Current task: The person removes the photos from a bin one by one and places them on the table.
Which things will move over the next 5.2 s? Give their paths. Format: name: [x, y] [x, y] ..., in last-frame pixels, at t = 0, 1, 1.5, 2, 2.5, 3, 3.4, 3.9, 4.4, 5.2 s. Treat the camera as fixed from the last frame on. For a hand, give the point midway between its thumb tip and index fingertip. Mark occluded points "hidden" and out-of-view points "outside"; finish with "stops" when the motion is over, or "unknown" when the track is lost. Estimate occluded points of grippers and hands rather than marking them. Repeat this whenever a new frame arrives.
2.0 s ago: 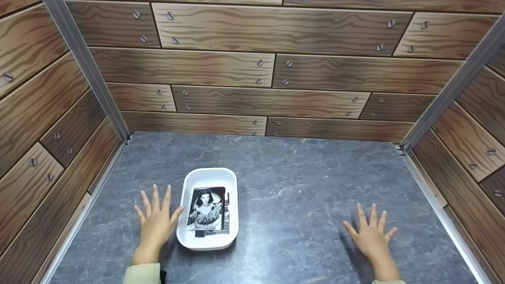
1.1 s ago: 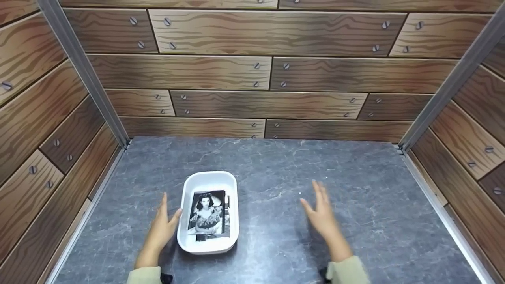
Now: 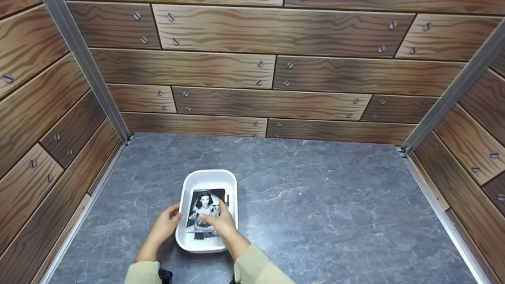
black-and-white portrait photo of a woman: [205, 211] [207, 211] [204, 210] [204, 202] [259, 169] [266, 182] stops
right hand: [219, 208] [226, 211] [221, 210] [227, 201] [277, 178] [284, 188] [283, 186] [286, 175] [242, 181] [222, 209]

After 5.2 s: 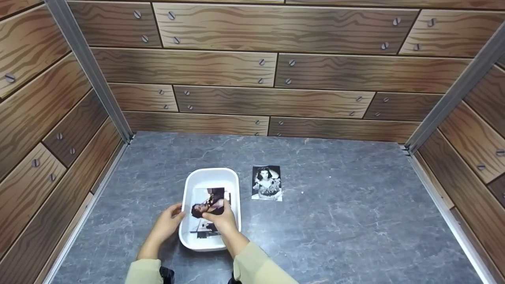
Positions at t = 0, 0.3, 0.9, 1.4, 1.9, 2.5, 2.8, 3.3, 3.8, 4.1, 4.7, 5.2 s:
color photo of a couple with white background: [208, 209] [208, 209] [207, 210] [209, 210] [206, 210] [204, 208] [203, 208] [237, 168] [302, 173] [300, 181] stops
right hand: [224, 208] [225, 210] [225, 209] [224, 209] [226, 208] [226, 206] [224, 207] [259, 176] [319, 180] [317, 185] [322, 179] [286, 167]

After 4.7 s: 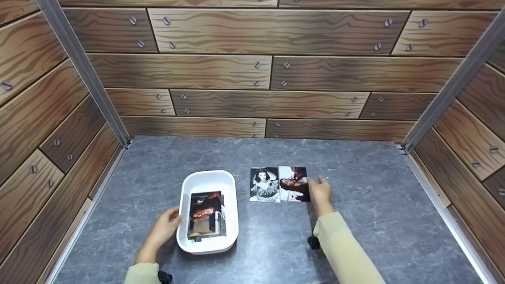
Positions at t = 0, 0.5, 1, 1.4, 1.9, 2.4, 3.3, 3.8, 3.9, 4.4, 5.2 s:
dark photo with red and brown tones: [204, 214] [204, 214] [204, 214] [205, 214] [204, 214] [203, 215] [201, 214] [206, 200] [205, 198] [243, 165] [333, 183]
right hand: [320, 180] [283, 168] [223, 198] [222, 213] [225, 215] [225, 213] [222, 212] [225, 206] [225, 204] [261, 174] [352, 188]

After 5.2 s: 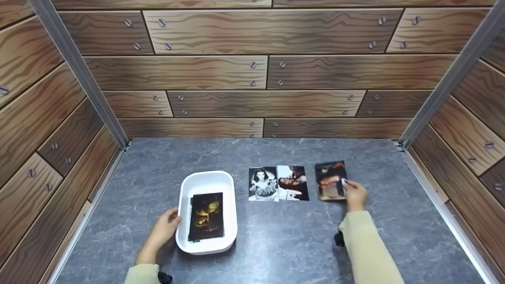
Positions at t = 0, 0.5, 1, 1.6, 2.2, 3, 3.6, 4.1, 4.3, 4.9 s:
dark photo with golden figure: [206, 216] [206, 216] [206, 216] [206, 216] [206, 215] [202, 217] [200, 216] [221, 187] [246, 189] [266, 230]
right hand: [350, 186] [347, 192] [344, 172] [265, 171] [225, 207] [225, 213] [219, 213] [243, 193] [264, 196] [286, 233]

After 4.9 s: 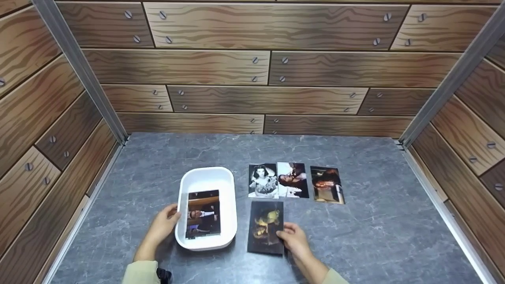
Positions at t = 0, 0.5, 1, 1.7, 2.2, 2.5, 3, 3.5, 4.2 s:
right hand: [286, 230] [287, 232] [292, 223] [233, 198] [218, 206] [220, 210] stops

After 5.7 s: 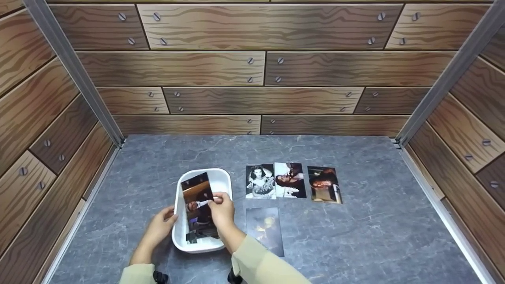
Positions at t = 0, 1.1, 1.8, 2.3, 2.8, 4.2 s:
color photo of a man in a suit: [200, 203] [302, 218] [300, 229] stops
right hand: [219, 199] [318, 218] [321, 228] [308, 193] [240, 187] [216, 210]

